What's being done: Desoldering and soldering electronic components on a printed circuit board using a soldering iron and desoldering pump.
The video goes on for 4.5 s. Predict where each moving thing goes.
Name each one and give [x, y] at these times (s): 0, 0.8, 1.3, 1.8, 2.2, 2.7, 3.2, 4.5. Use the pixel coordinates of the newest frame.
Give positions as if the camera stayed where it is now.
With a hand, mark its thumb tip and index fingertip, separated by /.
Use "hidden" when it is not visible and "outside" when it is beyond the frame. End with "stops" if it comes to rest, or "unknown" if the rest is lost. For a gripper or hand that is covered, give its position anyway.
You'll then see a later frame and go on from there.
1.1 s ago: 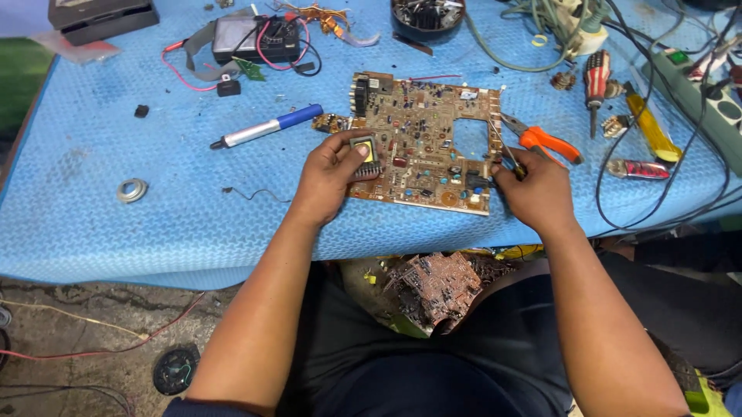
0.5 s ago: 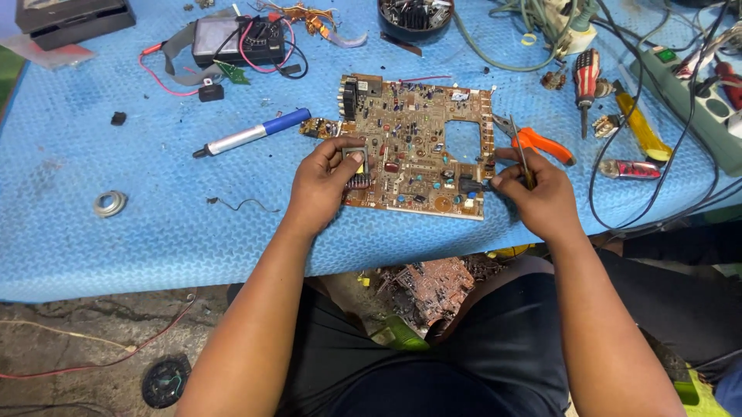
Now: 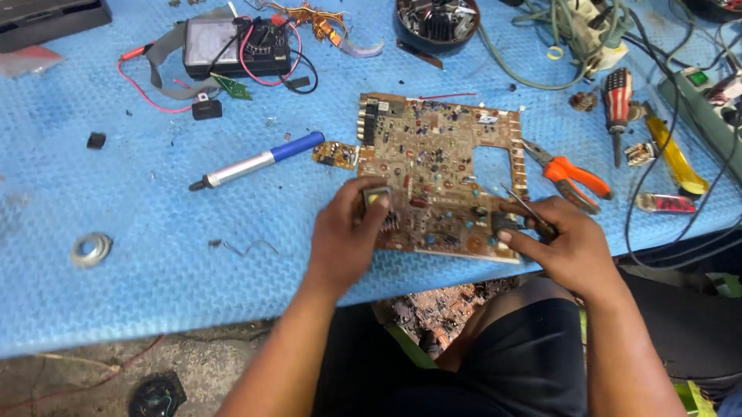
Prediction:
large brown circuit board: [441, 177] [433, 165] [447, 195] [455, 197] [450, 194] [445, 198] stops
small yellow and black transformer: [378, 206] [296, 188] [300, 186] [336, 147] [269, 178] [260, 191] [434, 170] [432, 164]
small yellow circuit board with green underside: [336, 154] [336, 154] [336, 154] [344, 145] [295, 143] [285, 185] [281, 195] [281, 195]
thin screwdriver with dark handle: [530, 213] [412, 186] [456, 228] [482, 229] [471, 221] [502, 199] [518, 183] [474, 217]
left hand: [384, 200]/[386, 186] [286, 191]/[278, 162] [325, 176]/[311, 180] [338, 161]/[334, 142] [287, 138]/[294, 144] [310, 192]/[275, 156] [433, 195]/[437, 129] [421, 169]/[433, 145]
right hand: [506, 236]/[508, 208] [416, 201]/[413, 188] [444, 239]/[435, 223] [452, 238]/[451, 214] [455, 239]/[447, 210] [473, 218]/[473, 186] [499, 188]/[504, 158] [535, 192]/[555, 154]

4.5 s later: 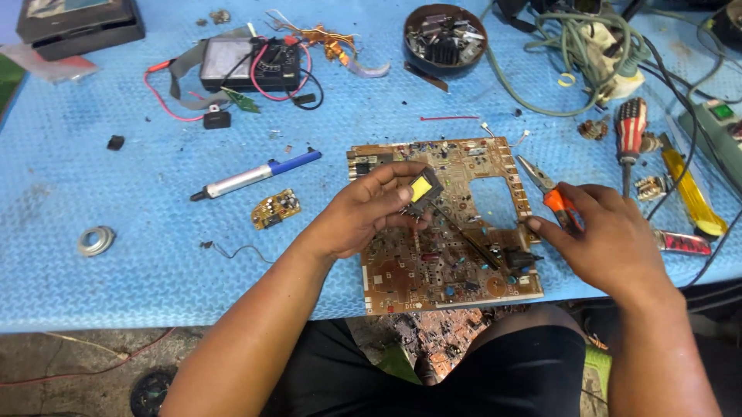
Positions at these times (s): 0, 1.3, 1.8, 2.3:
small yellow and black transformer: [421, 189] [399, 178] [388, 174] [391, 168]
orange-handled long-nose pliers: [556, 199] [481, 209] [471, 203] [467, 193]
left hand: [408, 193]/[425, 169] [406, 198]/[418, 172] [399, 195]/[409, 165] [407, 187]/[408, 158]
right hand: [535, 224]/[560, 187] [470, 231]/[466, 183] [461, 227]/[449, 191] [463, 214]/[447, 163]

